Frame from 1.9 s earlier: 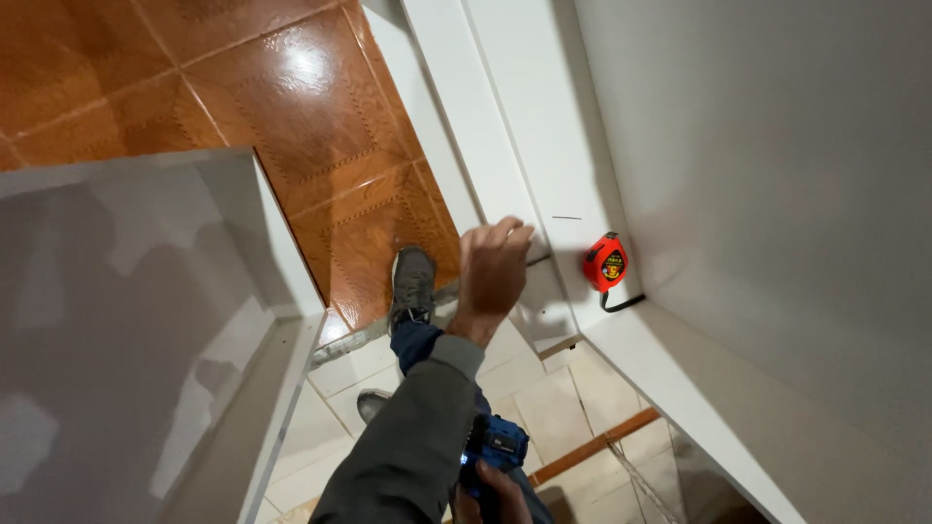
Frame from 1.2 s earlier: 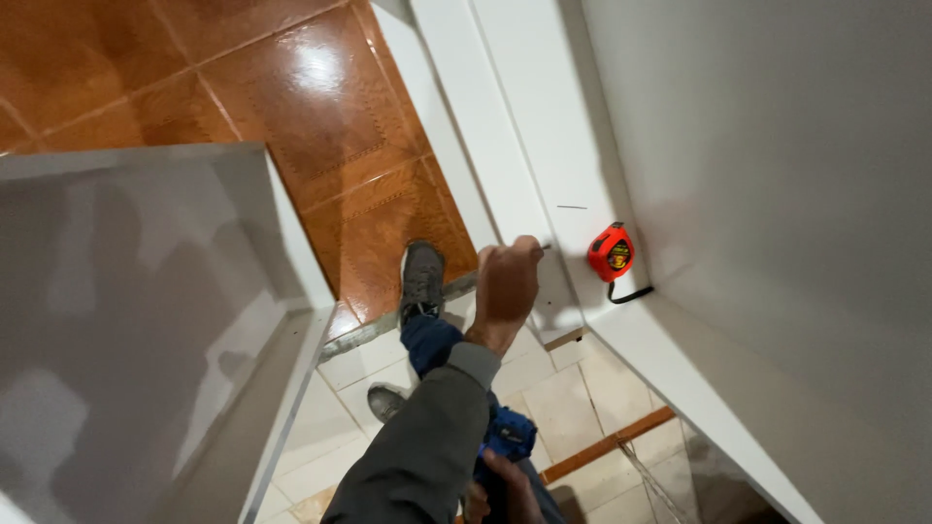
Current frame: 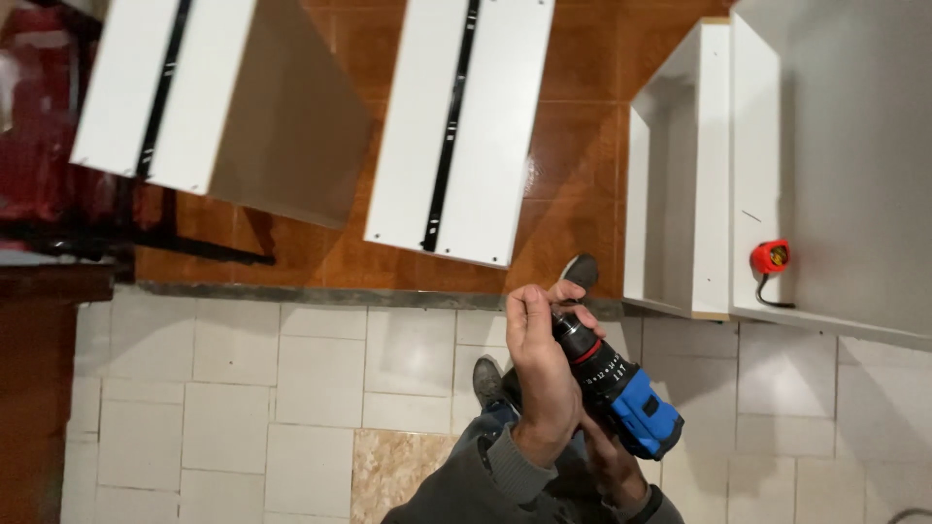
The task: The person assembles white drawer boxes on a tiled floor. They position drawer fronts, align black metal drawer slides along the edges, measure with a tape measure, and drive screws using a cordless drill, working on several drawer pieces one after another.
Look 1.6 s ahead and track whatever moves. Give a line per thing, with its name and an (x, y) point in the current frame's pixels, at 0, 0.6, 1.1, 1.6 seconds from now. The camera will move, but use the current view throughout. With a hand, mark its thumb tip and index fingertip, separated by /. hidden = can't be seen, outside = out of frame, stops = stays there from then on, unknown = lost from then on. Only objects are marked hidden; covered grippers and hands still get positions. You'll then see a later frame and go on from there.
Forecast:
blue and black cordless drill: (619, 390) (585, 500) outside outside
left hand: (527, 290)/(553, 298) (498, 433)/(522, 420) (499, 448)/(537, 458) (651, 486)/(687, 507)
right hand: (586, 419)/(575, 399) (581, 470)/(583, 432) (596, 489)/(597, 470) outside

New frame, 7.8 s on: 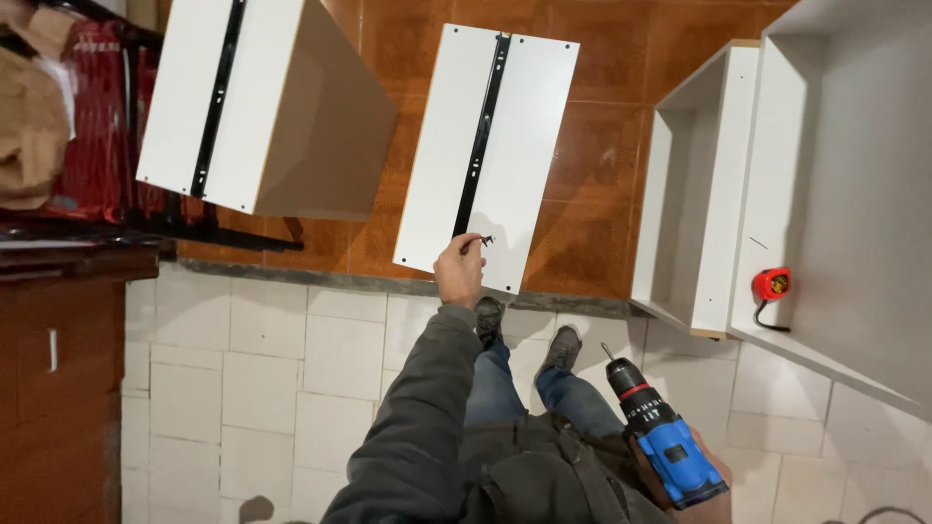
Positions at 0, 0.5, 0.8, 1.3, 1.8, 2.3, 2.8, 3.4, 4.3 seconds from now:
blue and black cordless drill: hidden hidden hidden (593, 378) (556, 333) (556, 247) (533, 226) (527, 219) (517, 195)
metal screwdriver bit: hidden hidden hidden (520, 316) (506, 273) (494, 233) (483, 196) hidden hidden
small black screw: hidden (477, 242) (488, 263) (511, 308) hidden hidden hidden hidden hidden
left hand: (479, 241)/(481, 237) (482, 248)/(472, 239) (474, 254)/(469, 248) (492, 305)/(502, 301) (484, 269)/(498, 271) (490, 220)/(506, 220) (484, 212)/(498, 206) (485, 213)/(495, 205) (491, 213)/(475, 200)

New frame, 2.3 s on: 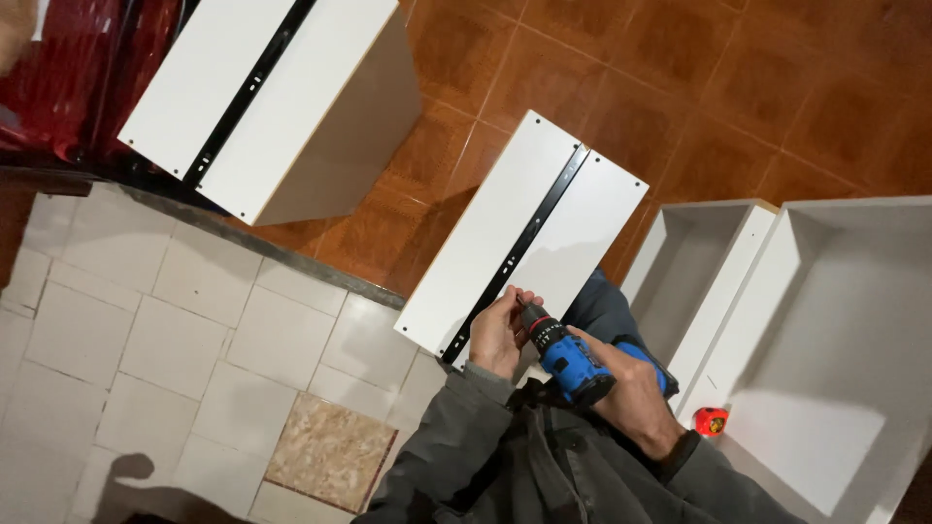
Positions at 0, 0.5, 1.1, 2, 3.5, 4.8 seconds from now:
blue and black cordless drill: (571, 358) (552, 319) (547, 309) (548, 285) (594, 318) (621, 308)
metal screwdriver bit: (510, 310) (511, 265) hidden hidden (543, 284) hidden
small black screw: (488, 345) (488, 345) (488, 345) (488, 345) (488, 345) (574, 236)
left hand: (507, 288)/(522, 293) (500, 272)/(516, 269) (501, 272)/(512, 264) (511, 281)/(499, 261) (476, 342)/(475, 329) (551, 241)/(565, 245)
right hand: (576, 379)/(573, 327) (580, 354)/(564, 290) (577, 343)/(561, 279) (564, 317)/(564, 276) (594, 359)/(607, 336) (636, 338)/(634, 289)

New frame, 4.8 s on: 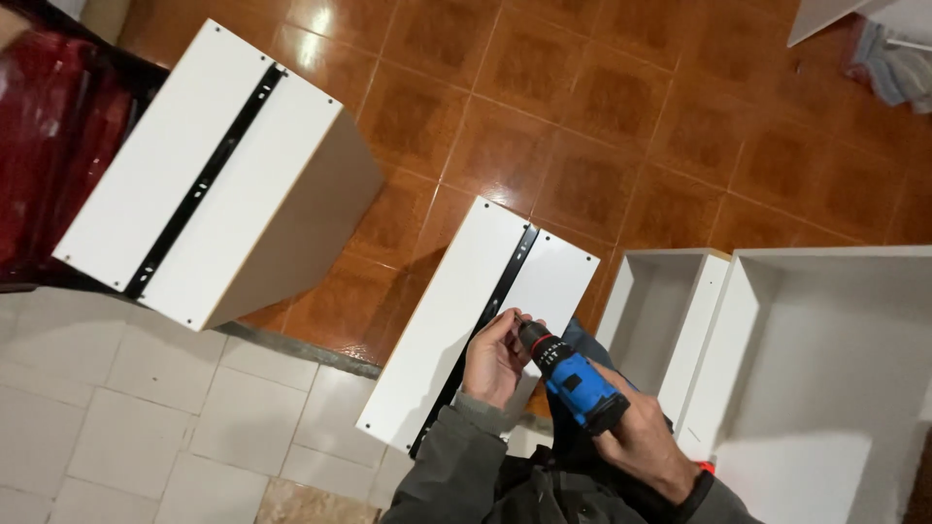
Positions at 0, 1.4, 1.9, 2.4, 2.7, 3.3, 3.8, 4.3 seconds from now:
blue and black cordless drill: (577, 381) (564, 274) (555, 249) (546, 261) (567, 266) (624, 474) outside outside
metal screwdriver bit: hidden hidden hidden hidden hidden (572, 419) (564, 498) hidden
left hand: (504, 312)/(518, 315) (510, 270)/(501, 254) (515, 289)/(502, 266) (512, 291)/(500, 270) (507, 294)/(495, 274) (452, 385)/(450, 369) (459, 384)/(473, 373) (470, 380)/(475, 373)
right hand: (594, 413)/(588, 362) (578, 313)/(585, 266) (566, 283)/(577, 240) (565, 288)/(570, 246) (579, 305)/(593, 267) (604, 511)/(622, 489) outside outside

